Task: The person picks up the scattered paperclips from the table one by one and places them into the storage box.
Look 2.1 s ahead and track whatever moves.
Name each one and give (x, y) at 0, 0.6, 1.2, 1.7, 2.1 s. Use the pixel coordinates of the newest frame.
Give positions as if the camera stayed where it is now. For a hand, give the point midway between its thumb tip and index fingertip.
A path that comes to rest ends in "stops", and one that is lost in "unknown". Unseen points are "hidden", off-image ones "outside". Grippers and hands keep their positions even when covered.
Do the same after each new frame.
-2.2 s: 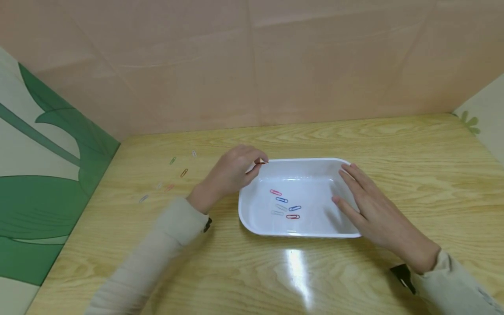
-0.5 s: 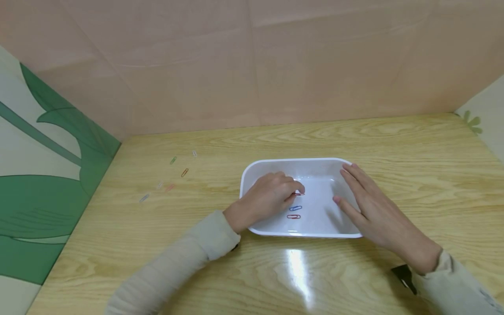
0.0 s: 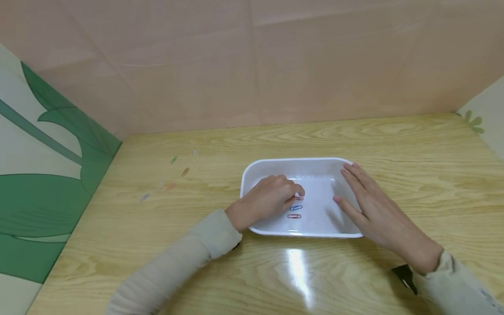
left hand: (307, 200) (307, 196) (295, 186) (278, 178) unknown

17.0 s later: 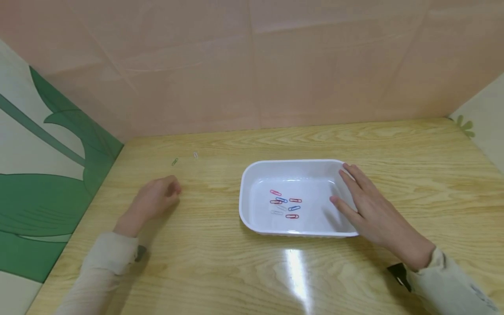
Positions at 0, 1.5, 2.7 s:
pink paperclip: (179, 186) (220, 177) hidden
left hand: (186, 194) (230, 177) unknown

